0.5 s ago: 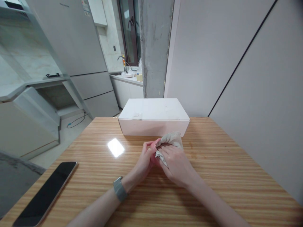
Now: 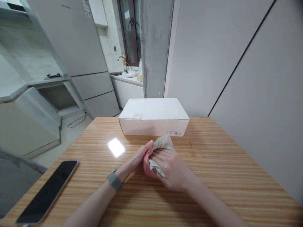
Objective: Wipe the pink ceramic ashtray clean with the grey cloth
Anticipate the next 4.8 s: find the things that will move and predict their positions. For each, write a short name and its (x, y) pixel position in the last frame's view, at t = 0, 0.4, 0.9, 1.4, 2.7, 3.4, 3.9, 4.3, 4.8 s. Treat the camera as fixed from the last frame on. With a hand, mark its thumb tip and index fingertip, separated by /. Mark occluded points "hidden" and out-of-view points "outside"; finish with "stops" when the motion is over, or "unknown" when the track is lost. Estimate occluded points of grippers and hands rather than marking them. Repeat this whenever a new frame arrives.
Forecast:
pink ceramic ashtray: (149, 166) (153, 164) (153, 163) (153, 156) hidden (153, 158) (153, 164) (155, 150) (154, 163)
grey cloth: (161, 148) (164, 146) (166, 145) (168, 144) (170, 143) (168, 144) (166, 147) (169, 144) (168, 147)
left hand: (153, 141)/(159, 149) (155, 142)/(160, 149) (156, 143)/(163, 148) (153, 142)/(164, 144) unknown
right hand: (152, 172)/(147, 164) (154, 164)/(150, 161) (156, 164)/(153, 164) (157, 163)/(154, 160) (159, 165)/(153, 158) (158, 167)/(152, 162) (157, 172)/(151, 169) (159, 165)/(155, 163) (158, 169)/(156, 170)

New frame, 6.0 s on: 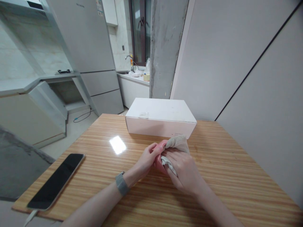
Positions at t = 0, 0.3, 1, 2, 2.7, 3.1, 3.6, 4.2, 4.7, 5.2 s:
pink ceramic ashtray: (160, 160) (163, 151) (160, 162) (161, 152) (158, 159) (156, 162) (159, 156) (155, 168) (159, 158) (156, 167)
grey cloth: (176, 147) (180, 146) (175, 148) (178, 146) (174, 150) (173, 151) (176, 148) (169, 152) (176, 147) (171, 151)
left hand: (163, 146)/(162, 152) (163, 148)/(164, 150) (164, 149)/(163, 154) (165, 152)/(165, 149) (163, 148)/(165, 151) (160, 144)/(168, 152) (164, 148)/(167, 146) (162, 147)/(163, 158) (161, 147)/(170, 147) (160, 149)/(163, 156)
right hand: (164, 165)/(158, 160) (165, 162)/(159, 154) (165, 168)/(160, 166) (165, 166)/(159, 157) (164, 172)/(157, 163) (163, 178)/(157, 170) (164, 168)/(158, 160) (159, 175)/(154, 170) (166, 164)/(161, 163) (162, 176)/(157, 172)

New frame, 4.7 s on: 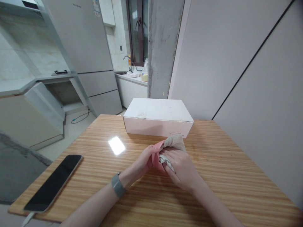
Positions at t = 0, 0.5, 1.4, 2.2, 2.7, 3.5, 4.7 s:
pink ceramic ashtray: (157, 157) (154, 167) (155, 167) (159, 151) (157, 163) (156, 161) (160, 152)
grey cloth: (173, 146) (168, 150) (168, 150) (175, 145) (173, 149) (172, 147) (177, 145)
left hand: (159, 146)/(168, 146) (158, 148)/(161, 155) (159, 146)/(163, 154) (160, 146)/(164, 146) (162, 149)/(159, 155) (159, 145)/(167, 148) (163, 151)/(168, 143)
right hand: (163, 163)/(159, 162) (160, 174)/(154, 171) (160, 176)/(153, 169) (163, 164)/(158, 160) (163, 172)/(157, 168) (162, 171)/(157, 167) (164, 160)/(159, 152)

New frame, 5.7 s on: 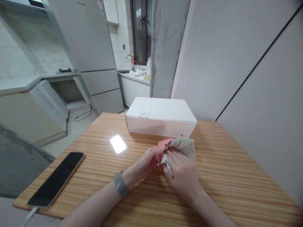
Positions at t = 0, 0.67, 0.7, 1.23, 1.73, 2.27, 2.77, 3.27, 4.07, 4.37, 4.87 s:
pink ceramic ashtray: (161, 151) (161, 152) (161, 152) (159, 161) (162, 152) (158, 160) (159, 154) (164, 156) (162, 160) (163, 159) (167, 157)
grey cloth: (182, 148) (179, 148) (180, 147) (175, 147) (181, 146) (175, 148) (176, 148) (177, 151) (182, 155) (182, 155) (185, 152)
left hand: (163, 147)/(170, 145) (162, 147)/(168, 152) (163, 148)/(169, 151) (163, 148)/(170, 149) (165, 148)/(170, 146) (163, 146)/(169, 151) (163, 147)/(168, 148) (158, 142)/(163, 142) (154, 141)/(165, 145) (153, 141)/(164, 146) (157, 143)/(168, 148)
right hand: (164, 163)/(161, 152) (165, 161)/(160, 155) (165, 160)/(160, 154) (165, 168)/(159, 162) (166, 163)/(160, 153) (164, 169)/(158, 162) (164, 163)/(157, 155) (179, 154)/(170, 151) (178, 146)/(169, 146) (178, 143)/(167, 143) (181, 144)/(175, 143)

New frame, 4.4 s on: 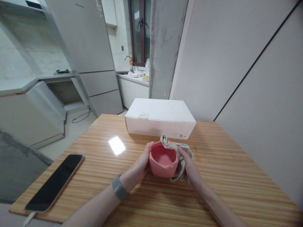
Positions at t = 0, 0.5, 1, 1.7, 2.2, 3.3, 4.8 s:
pink ceramic ashtray: (163, 160) (167, 157) (165, 156) (168, 158) (170, 158) (169, 163) (169, 156)
grey cloth: (181, 155) (184, 152) (183, 152) (185, 149) (186, 149) (187, 151) hidden
left hand: (153, 142)/(164, 147) (157, 143)/(168, 149) (157, 143)/(165, 142) (157, 145)/(167, 150) (159, 149)/(167, 154) (156, 146)/(167, 154) (156, 145)/(166, 150)
right hand: (178, 144)/(167, 144) (181, 144)/(174, 144) (179, 145)/(173, 143) (181, 144)/(175, 141) (183, 144)/(176, 141) (182, 145)/(178, 145) unknown

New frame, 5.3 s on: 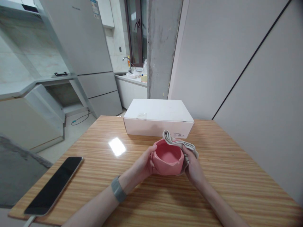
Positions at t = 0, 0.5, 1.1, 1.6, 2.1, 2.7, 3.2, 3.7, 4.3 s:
pink ceramic ashtray: (168, 158) (164, 152) (162, 148) (165, 151) (167, 149) (167, 151) (163, 152) (165, 152) (161, 151)
left hand: (157, 147)/(165, 148) (156, 146)/(161, 139) (151, 144)/(163, 143) (157, 147)/(164, 145) (155, 144)/(165, 144) (158, 147)/(162, 144) (155, 144)/(155, 141) (158, 153)/(157, 137) (161, 152)/(150, 137)

